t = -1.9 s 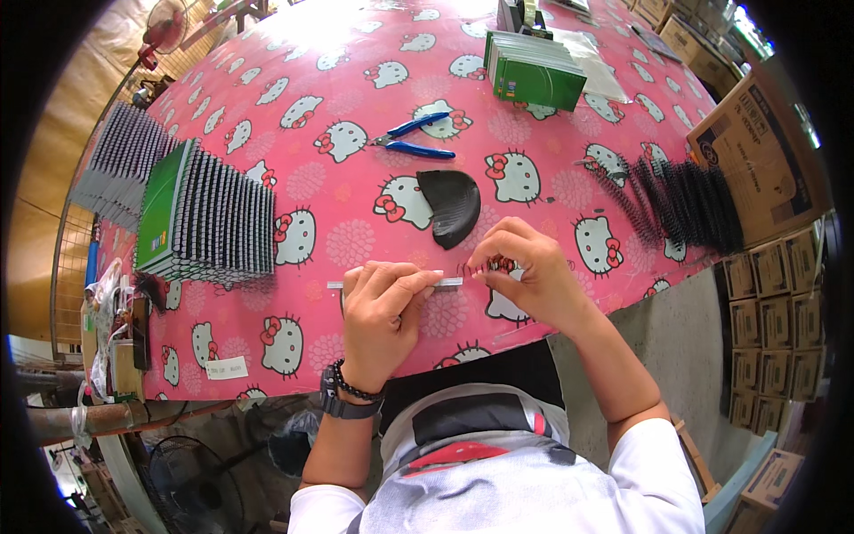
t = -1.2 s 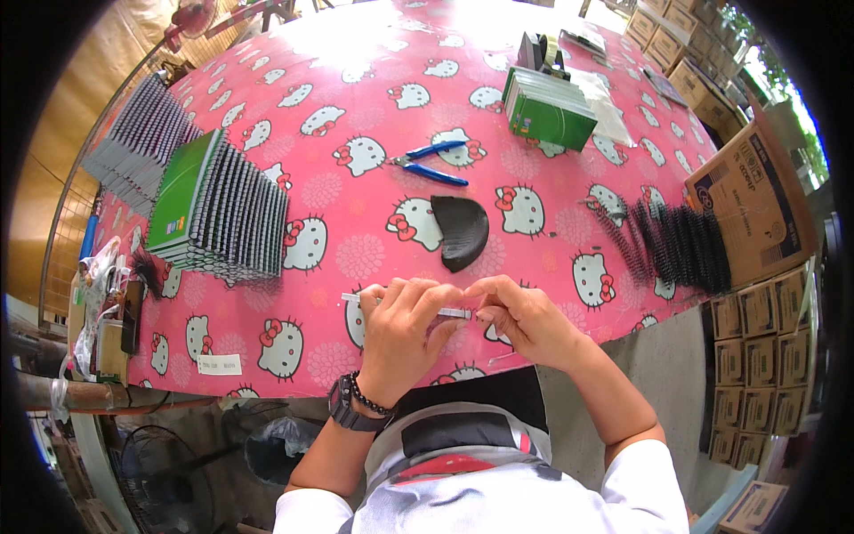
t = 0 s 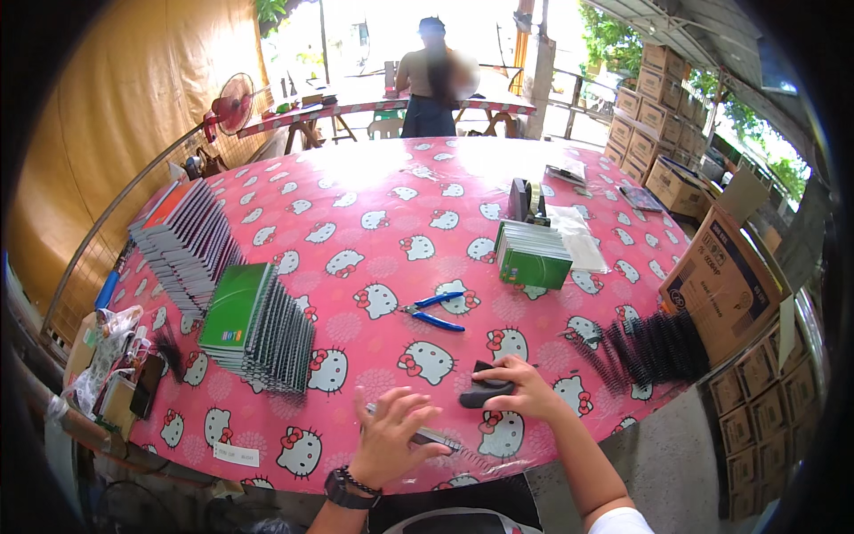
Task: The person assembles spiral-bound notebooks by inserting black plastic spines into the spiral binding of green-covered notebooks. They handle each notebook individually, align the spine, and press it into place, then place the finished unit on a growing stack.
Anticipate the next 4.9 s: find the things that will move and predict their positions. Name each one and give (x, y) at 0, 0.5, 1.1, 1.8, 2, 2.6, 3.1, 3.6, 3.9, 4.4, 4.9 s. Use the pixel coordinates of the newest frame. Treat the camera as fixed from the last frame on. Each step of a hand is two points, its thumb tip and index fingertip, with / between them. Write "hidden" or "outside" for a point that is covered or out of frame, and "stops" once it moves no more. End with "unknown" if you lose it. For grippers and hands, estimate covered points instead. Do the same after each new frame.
black curved rubber pad: (486, 387) (498, 416) (476, 416) (438, 388) (423, 389) (460, 378) (460, 378) (460, 378) (460, 378) (455, 376) (470, 375)
green notebook: (415, 430) (433, 425) (433, 413) (453, 415) (455, 415) (453, 407) (442, 417) (424, 422) (398, 411) (233, 296) (246, 293)
black spiral coil: (491, 465) (508, 443) (494, 441) (463, 423) (453, 418) (446, 398) (451, 415) (427, 424) (384, 408) (251, 297) (264, 301)
left hand: (444, 440)/(433, 424) (451, 435)/(434, 423) (440, 419)/(413, 384) (443, 419)/(421, 396) (443, 419)/(421, 395) (446, 402)/(431, 388) (441, 416)/(429, 403) (431, 422)/(416, 411) (378, 395)/(357, 384) (256, 239)/(253, 235) (268, 317)/(257, 260)
right hand: (489, 419)/(471, 384) (512, 431)/(483, 412) (484, 420)/(474, 399) (455, 401)/(453, 379) (452, 404)/(443, 387) (448, 409)/(447, 383) (444, 421)/(445, 395) (426, 429)/(437, 407) (400, 429)/(411, 374) (461, 397)/(460, 361) (534, 289)/(535, 277)

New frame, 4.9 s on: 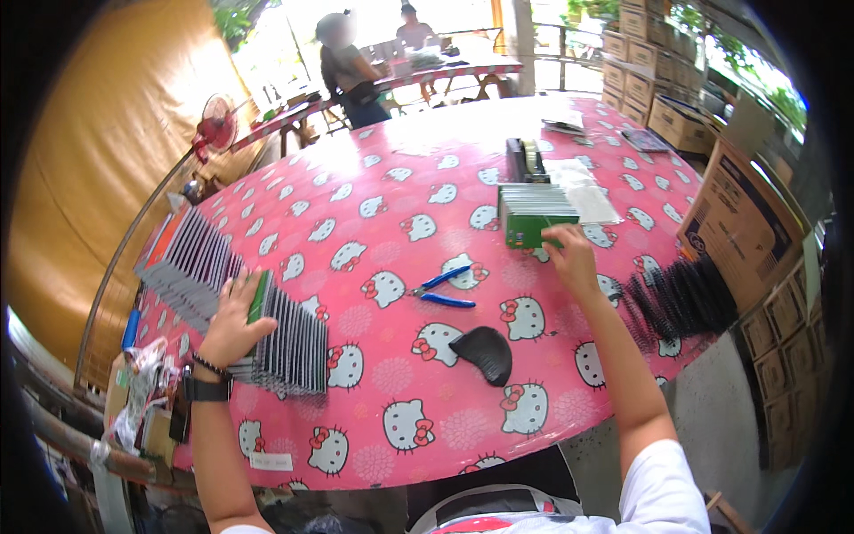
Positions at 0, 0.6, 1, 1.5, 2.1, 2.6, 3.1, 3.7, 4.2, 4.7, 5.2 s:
black curved rubber pad: (484, 352) (484, 352) (484, 352) (484, 352) (484, 352) (484, 352) (484, 352) (484, 352) (484, 352) (467, 361) (463, 363)
green notebook: (539, 231) (494, 270) (447, 409) (460, 406) (451, 403) (467, 396) (454, 404) (455, 406) stops
black spiral coil: hidden hidden hidden (613, 315) (631, 294) (596, 333) (546, 388) (533, 397) (542, 417) (533, 425) (530, 435)
left hand: (277, 323)/(259, 270) (388, 367)/(356, 328) (433, 414)/(423, 394) (466, 412)/(481, 397) (468, 404)/(474, 393) (485, 400)/(499, 382) (468, 407)/(480, 392) (473, 410)/(481, 394) (499, 429)/(497, 411) (488, 426)/(493, 408) (492, 435)/(487, 413)
right hand: (545, 251)/(544, 238) (527, 274)/(525, 269) (474, 390)/(473, 380) (598, 332)/(608, 313) (642, 287)/(633, 278) (593, 341)/(579, 321) (531, 393)/(523, 381) (516, 404)/(502, 382) (513, 400)/(498, 374) (481, 383)/(463, 344) (466, 387)/(464, 345)

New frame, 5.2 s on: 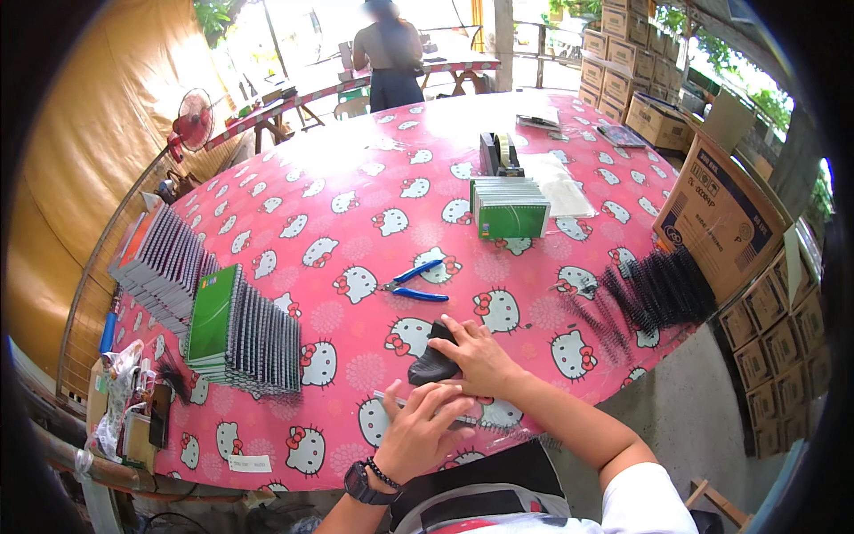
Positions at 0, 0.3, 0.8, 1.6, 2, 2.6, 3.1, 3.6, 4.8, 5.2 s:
black curved rubber pad: (435, 358) (495, 408) (472, 414) (448, 374) (426, 379) (474, 335) stops
green notebook: (427, 409) (428, 415) (419, 413) (432, 406) (432, 408) (446, 391) (439, 407) (387, 391) (205, 315) (205, 315)
green notebook: (511, 222) (511, 222) (511, 222) (511, 222) (511, 222) (511, 222) (511, 222) (511, 222) (501, 221) (449, 265)
black spiral coil: (507, 429) (516, 425) (495, 430) (477, 409) (444, 407) (453, 386) (448, 403) (386, 374) (227, 312) (227, 312)
left hand: (468, 430)/(462, 408) (449, 426)/(437, 412) (447, 426)/(436, 405) (435, 414)/(409, 397) (434, 411)/(408, 395) (449, 396)/(432, 383) (443, 410)/(431, 399) (318, 381)/(303, 361) (314, 412)/(288, 396) (392, 406)/(367, 388)
right hand: (440, 382)/(436, 340) (501, 414)/(474, 399) (483, 419)/(465, 399) (466, 392)/(453, 377) (444, 395)/(431, 382) (437, 400)/(439, 375) (436, 415)/(448, 390) (421, 412)/(426, 355) (509, 209)/(508, 202) (477, 267)/(471, 263)

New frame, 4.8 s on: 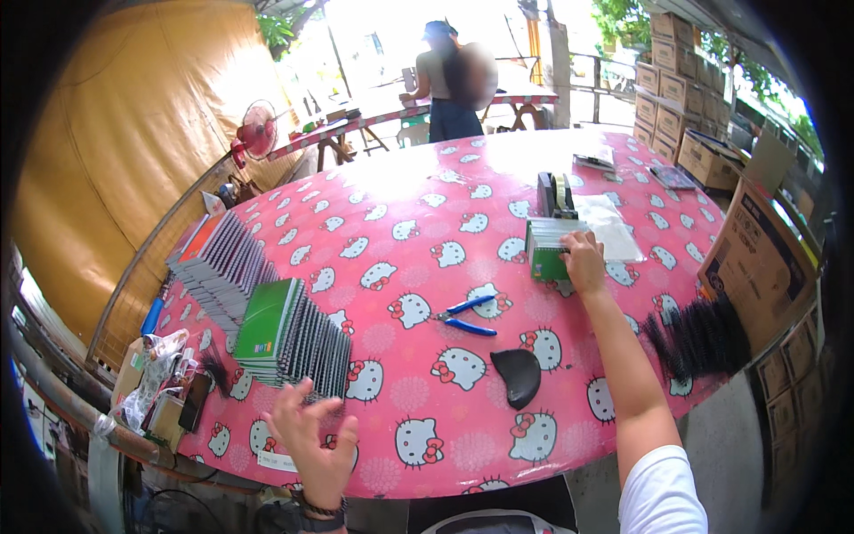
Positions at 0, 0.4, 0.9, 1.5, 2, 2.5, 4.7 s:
black curved rubber pad: (518, 375) (518, 375) (518, 375) (518, 375) (518, 375) (518, 375) (511, 427)
green notebook: (555, 263) (503, 302) (462, 425) (475, 424) (469, 423) (467, 414) (451, 430)
black spiral coil: hidden hidden hidden (626, 355) (637, 339) (540, 403) (524, 446)
left hand: (357, 423)/(335, 404) (432, 428)/(411, 408) (461, 430)/(443, 412) (471, 432)/(489, 420) (481, 429)/(489, 418) (483, 417)/(491, 403) (477, 445)/(465, 431)
right hand: (564, 251)/(563, 245) (528, 307)/(523, 302) (488, 411)/(493, 395) (611, 357)/(618, 349) (641, 333)/(638, 324) (524, 409)/(522, 394) (514, 442)/(503, 420)

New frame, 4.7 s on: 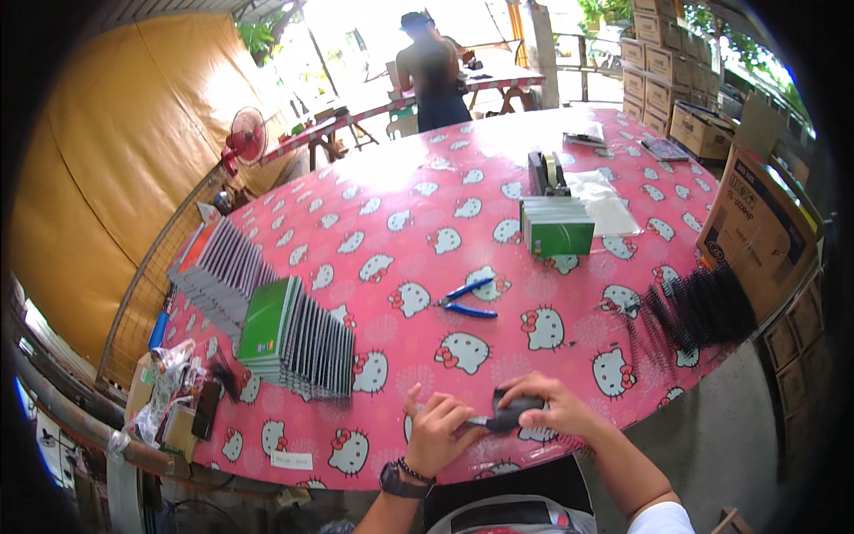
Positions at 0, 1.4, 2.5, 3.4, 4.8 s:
black curved rubber pad: (515, 410) (544, 363) (535, 367) (515, 417) (480, 398)
green notebook: (456, 418) (471, 418) (468, 437) (465, 430) (479, 431)
black spiral coil: (531, 429) (540, 415) (551, 435) (533, 440) (494, 427)
left hand: (484, 431)/(471, 419) (511, 424)/(507, 411) (506, 435)/(503, 421) (486, 439)/(479, 426) (476, 433)/(448, 418)
right hand: (519, 425)/(507, 404) (541, 416)/(542, 405) (532, 396)/(530, 352) (524, 437)/(507, 420) (479, 407)/(478, 394)

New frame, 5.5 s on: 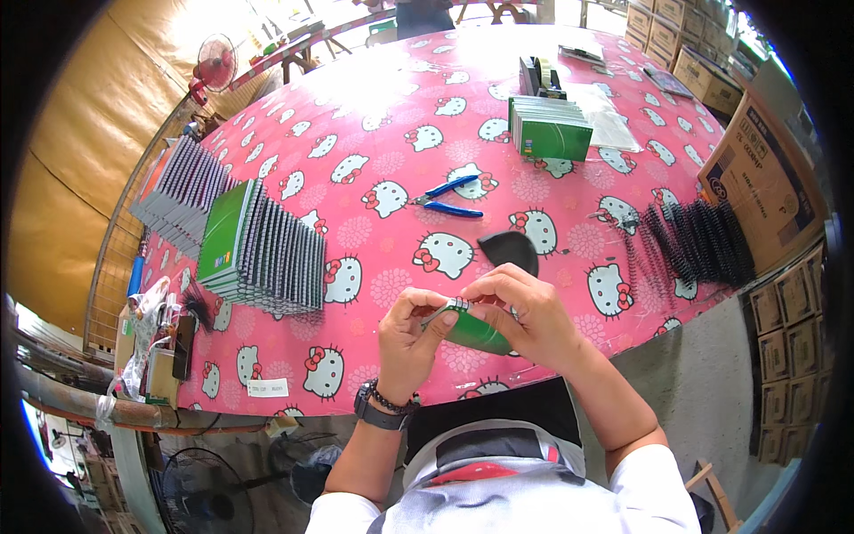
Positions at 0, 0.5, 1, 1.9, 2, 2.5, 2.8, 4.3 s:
green notebook: (472, 328) (454, 331) (417, 337) (220, 245) (225, 237) (217, 224) stops
black spiral coil: (470, 307) (465, 319) (417, 317) (243, 242) (247, 234) (239, 220) stops
left hand: (455, 316)/(443, 302) (454, 327)/(443, 316) (428, 318)/(413, 309) (200, 256)/(213, 243) (193, 262)/(203, 245) (383, 360)/(376, 349) stops
right hand: (470, 321)/(471, 294) (450, 332)/(469, 306) (426, 317)/(430, 305) (255, 171)/(254, 180) (249, 175)/(251, 182) (565, 94)/(569, 96) (548, 99)/(553, 102) (562, 105)/(571, 107)

